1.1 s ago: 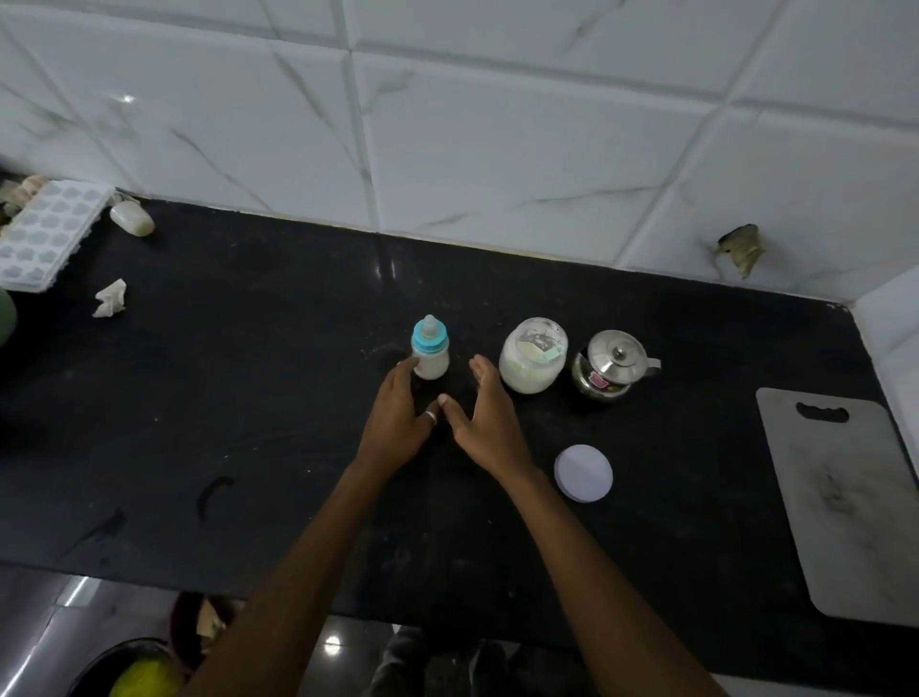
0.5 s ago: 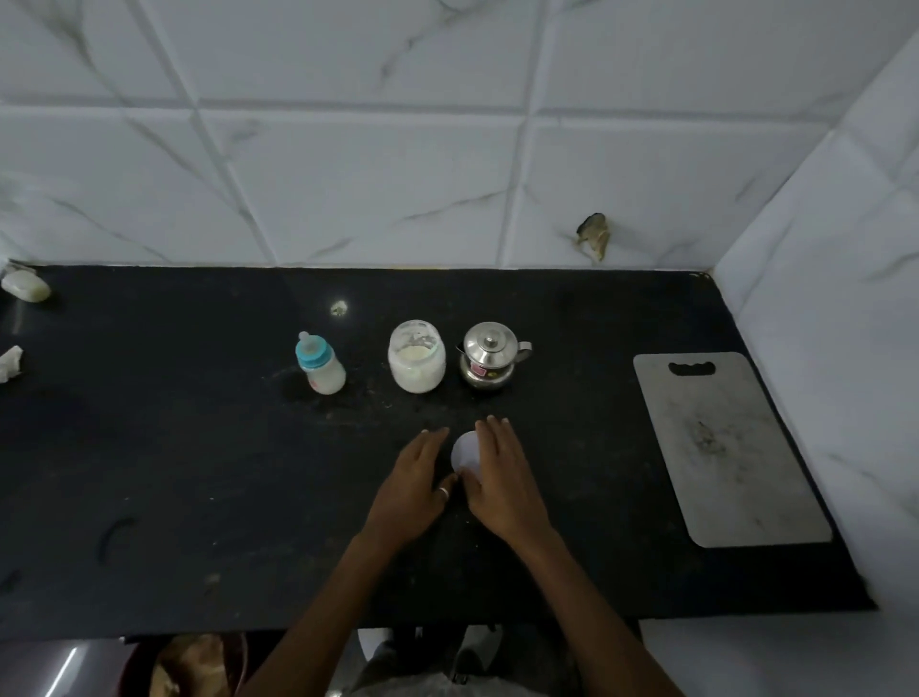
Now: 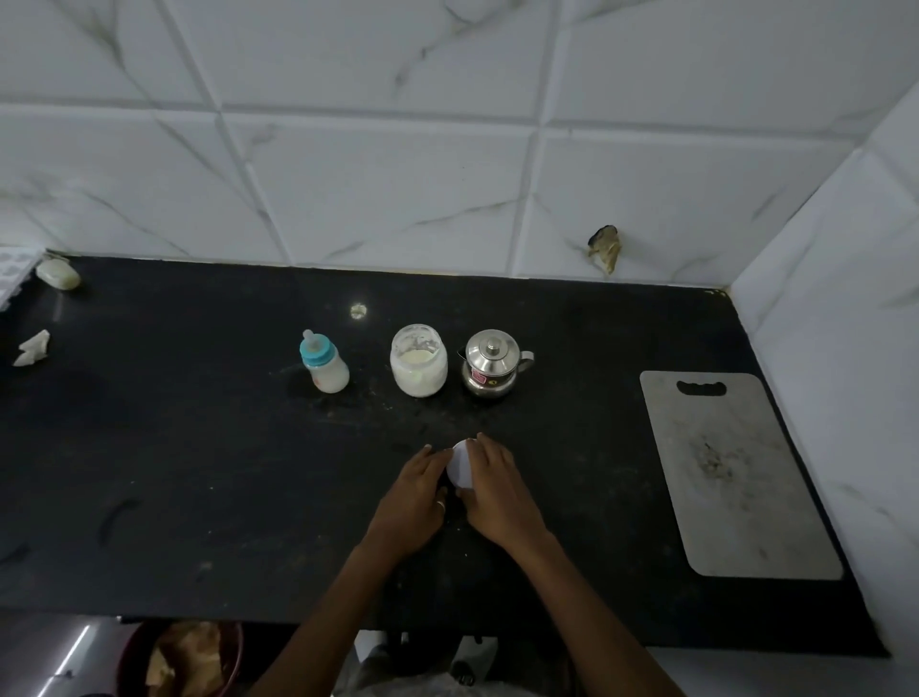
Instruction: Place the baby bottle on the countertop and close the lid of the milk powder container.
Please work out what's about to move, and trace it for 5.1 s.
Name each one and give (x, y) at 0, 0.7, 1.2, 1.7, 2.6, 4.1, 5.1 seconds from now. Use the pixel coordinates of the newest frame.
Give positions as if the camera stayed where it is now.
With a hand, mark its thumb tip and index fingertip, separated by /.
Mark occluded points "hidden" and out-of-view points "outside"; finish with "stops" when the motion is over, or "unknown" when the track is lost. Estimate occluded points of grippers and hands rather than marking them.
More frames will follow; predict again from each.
round pale lavender jar lid: (467, 464) (414, 347) (411, 339) (406, 342) (407, 341) (407, 341) (408, 348)
left hand: (439, 491)/(449, 444) (405, 394)/(383, 331) (409, 390)/(386, 330) (420, 385)/(402, 334) (416, 386)/(402, 331) (413, 382)/(405, 344) (416, 382)/(400, 337)
right hand: (458, 494)/(469, 436) (411, 373)/(419, 312) (418, 362)/(398, 310) (416, 358)/(389, 320) (388, 353)/(416, 317) (389, 351)/(418, 328) (418, 367)/(393, 335)

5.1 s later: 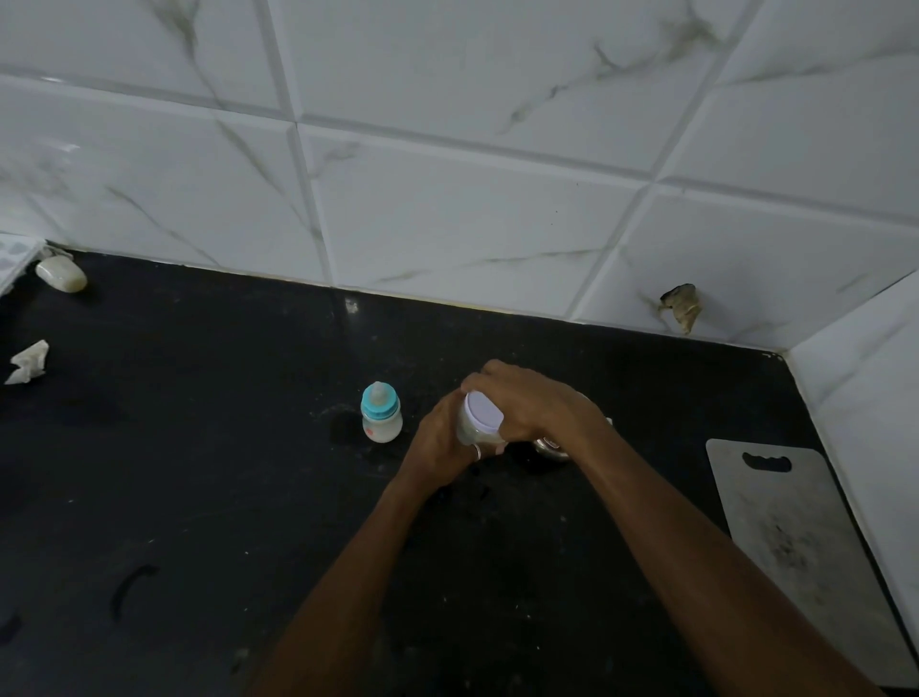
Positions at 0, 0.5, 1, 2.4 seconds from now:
right hand: (498, 432)/(467, 390) (472, 416)/(489, 387) (489, 434)/(469, 369) (468, 417)/(474, 371)

